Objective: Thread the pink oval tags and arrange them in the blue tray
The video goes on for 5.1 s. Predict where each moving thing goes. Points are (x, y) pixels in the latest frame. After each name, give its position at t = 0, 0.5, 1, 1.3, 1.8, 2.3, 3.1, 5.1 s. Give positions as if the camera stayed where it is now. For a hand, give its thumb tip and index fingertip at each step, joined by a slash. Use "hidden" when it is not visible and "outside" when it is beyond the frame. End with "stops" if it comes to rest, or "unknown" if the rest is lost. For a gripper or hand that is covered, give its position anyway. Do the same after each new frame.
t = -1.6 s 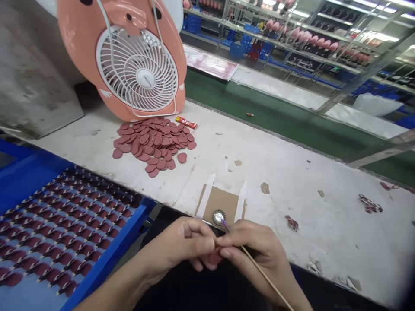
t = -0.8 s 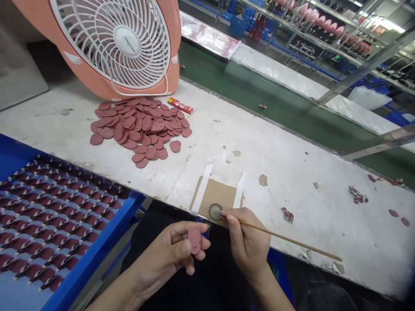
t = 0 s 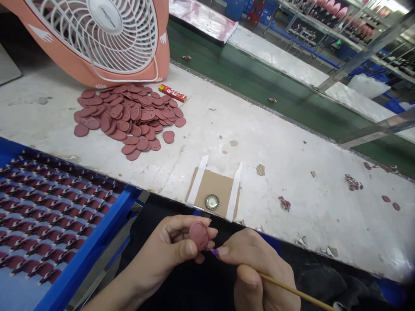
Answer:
wooden stick with purple needle tip: (279, 283) (301, 268) (276, 220) (311, 243) (298, 267) (303, 229) (300, 255) (319, 194)
pink oval tag: (198, 235) (195, 231) (194, 224) (195, 227) (195, 230) (192, 225) (195, 225) (205, 221)
small maroon and white figurine: (186, 58) (186, 58) (186, 58) (186, 58) (186, 58) (186, 58) (186, 58) (262, 168)
left hand: (202, 241)/(206, 221) (198, 237)/(202, 219) (196, 229)/(200, 214) (199, 232)/(202, 215) (198, 234)/(201, 216) (195, 230)/(198, 213) (199, 229)/(200, 214) (211, 224)/(210, 210)
right hand: (245, 266)/(222, 257) (250, 238)/(231, 231) (230, 206)/(219, 207) (245, 222)/(228, 222) (232, 246)/(214, 245) (238, 212)/(224, 212) (234, 230)/(218, 230) (263, 172)/(254, 168)

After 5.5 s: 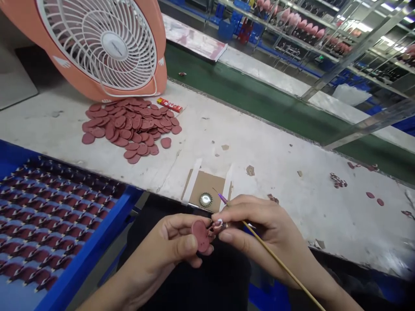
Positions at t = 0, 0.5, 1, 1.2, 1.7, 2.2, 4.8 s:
wooden stick with purple needle tip: (272, 255) (263, 258) (261, 257) (262, 258) (260, 257) (258, 256) hidden
pink oval tag: (200, 236) (201, 234) (201, 230) (200, 229) (200, 227) (199, 227) (201, 264)
small maroon and white figurine: (217, 226) (210, 229) (207, 229) (207, 228) (206, 226) (205, 225) (196, 245)
left hand: (202, 238)/(208, 229) (204, 236)/(209, 234) (204, 229)/(208, 233) (205, 227)/(209, 233) (204, 223)/(208, 230) (202, 222)/(207, 231) (213, 293)/(213, 254)
right hand: (221, 232)/(214, 224) (215, 235)/(207, 230) (213, 231)/(206, 228) (212, 231)/(205, 230) (213, 229)/(205, 230) (212, 228)/(203, 227) unknown

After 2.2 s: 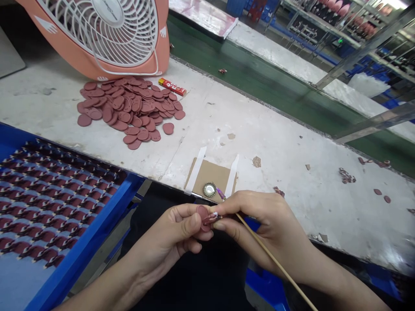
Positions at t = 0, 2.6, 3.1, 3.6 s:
wooden stick with purple needle tip: (271, 254) hidden hidden (250, 227)
pink oval tag: (204, 218) (207, 258) (204, 241) (199, 231)
small maroon and white figurine: (212, 218) (216, 266) (212, 252) (213, 243)
left hand: (208, 213)/(212, 223) (220, 290)/(220, 249) (217, 272)/(216, 232) (209, 252)/(212, 217)

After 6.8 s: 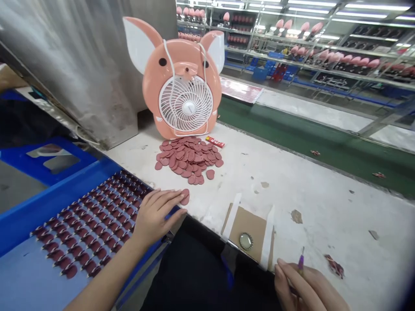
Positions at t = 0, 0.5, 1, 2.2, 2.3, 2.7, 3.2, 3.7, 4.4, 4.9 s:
wooden stick with purple needle tip: (299, 289) (290, 302) (311, 309) (322, 279) (315, 274) outside outside (321, 271) (340, 292) (336, 293)
pink oval tag: (185, 197) (201, 191) (239, 234) (223, 243) (225, 242) (238, 256) (239, 259) (233, 250) (235, 253) (235, 253)
left hand: (183, 208)/(185, 196) (201, 196)/(198, 194) (237, 221)/(236, 236) (221, 240)/(228, 230) (223, 241)/(229, 232) (238, 258)/(242, 245) (239, 264)/(245, 249) (233, 252)/(238, 239) (235, 256)/(240, 241) (236, 257)/(239, 242)
right hand: (282, 262)/(283, 267) (275, 260)/(273, 258) (273, 252)/(266, 244) (267, 246)/(254, 242) (267, 245)/(254, 243) (299, 295)/(274, 281) (279, 286)/(257, 280) (267, 244)/(255, 244) (285, 273)/(263, 267) (270, 265)/(252, 266)

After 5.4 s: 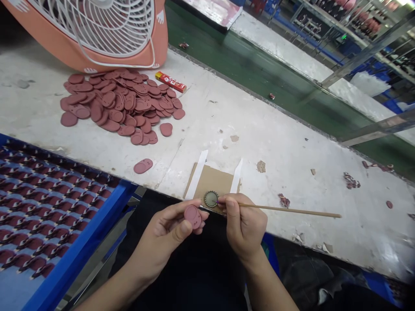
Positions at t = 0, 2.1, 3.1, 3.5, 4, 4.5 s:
wooden stick with purple needle tip: (279, 208) hidden (324, 192) (321, 293) (291, 289) (287, 294)
pink oval tag: (193, 217) hidden (200, 223) (211, 246) (211, 245) (210, 241)
small maroon and white figurine: (184, 46) (184, 46) (268, 154) (252, 245) (228, 245) (222, 245)
right hand: (230, 199)/(218, 202) (233, 69)/(236, 68) (264, 155)/(257, 151) (245, 245)/(244, 233) (228, 249)/(225, 244) (224, 251)/(221, 251)

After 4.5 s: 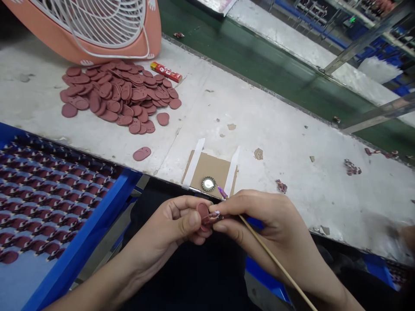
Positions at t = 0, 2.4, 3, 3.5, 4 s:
wooden stick with purple needle tip: (270, 253) hidden hidden hidden (236, 236)
pink oval tag: (204, 217) (187, 273) (186, 268) (187, 258) (188, 242)
small maroon and white figurine: (213, 216) (195, 277) (194, 274) (192, 268) (195, 259)
left hand: (205, 215)/(211, 212) (199, 290)/(203, 267) (197, 296)/(198, 252) (196, 290)/(198, 242) (200, 268)/(205, 224)

